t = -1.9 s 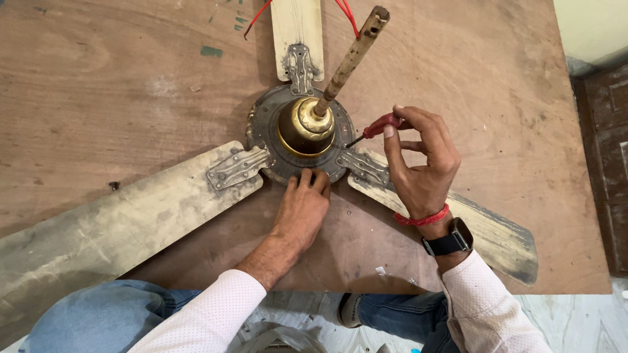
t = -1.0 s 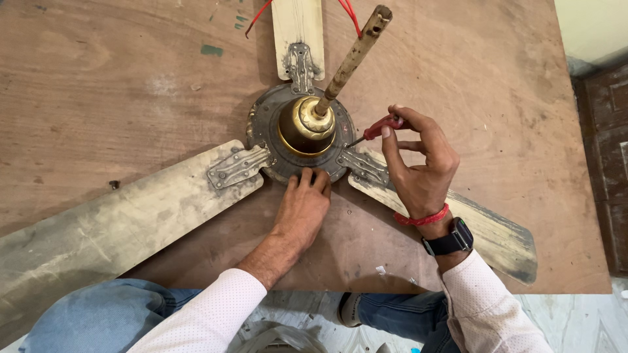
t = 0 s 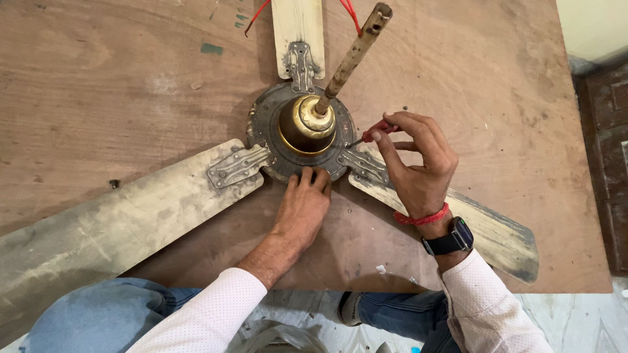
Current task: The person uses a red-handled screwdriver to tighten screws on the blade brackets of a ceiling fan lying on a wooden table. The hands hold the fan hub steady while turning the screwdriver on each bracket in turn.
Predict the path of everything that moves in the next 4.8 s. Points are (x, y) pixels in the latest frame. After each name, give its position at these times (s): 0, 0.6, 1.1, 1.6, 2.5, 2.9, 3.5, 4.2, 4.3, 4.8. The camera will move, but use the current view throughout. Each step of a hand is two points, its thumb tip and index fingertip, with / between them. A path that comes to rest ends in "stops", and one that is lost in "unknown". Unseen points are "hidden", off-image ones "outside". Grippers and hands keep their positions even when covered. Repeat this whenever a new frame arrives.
red-handled screwdriver: (372, 133) (387, 133) hidden hidden hidden hidden (374, 208) (375, 136) (374, 137) (368, 142)
left hand: (307, 212)/(320, 183) (309, 210)/(320, 183) (309, 210)/(321, 183) (311, 209)/(323, 181) (317, 203)/(322, 183) (314, 209)/(320, 183) (307, 204)/(320, 184) stops
right hand: (377, 131)/(386, 113) (406, 124)/(412, 100) (387, 129)/(373, 124) (356, 146)/(351, 135) (330, 226)/(327, 218) (318, 235)/(317, 222) (359, 184)/(342, 173) (381, 130)/(387, 111) (380, 130)/(385, 112) (374, 140)/(372, 124)

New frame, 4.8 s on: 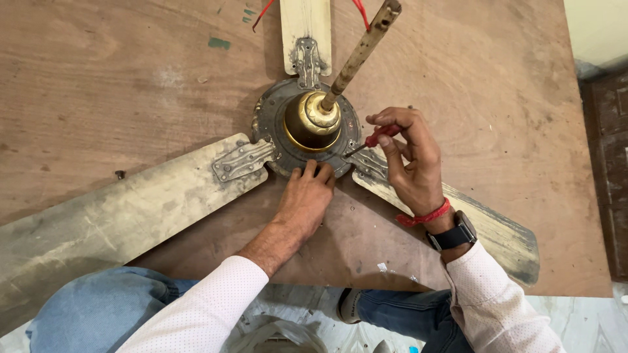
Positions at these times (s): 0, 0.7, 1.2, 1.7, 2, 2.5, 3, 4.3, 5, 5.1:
red-handled screwdriver: (374, 139) (389, 134) (399, 139) (400, 142) (389, 144) (387, 149) (383, 149) stops
left hand: (312, 204)/(326, 181) (306, 205)/(328, 174) stops
right hand: (380, 137)/(378, 121) (381, 140)/(383, 118) (389, 146)/(397, 122) (388, 148)/(401, 118) (381, 149)/(391, 128) (386, 152)/(390, 131) (388, 152)/(387, 133) (387, 148)/(395, 125) stops

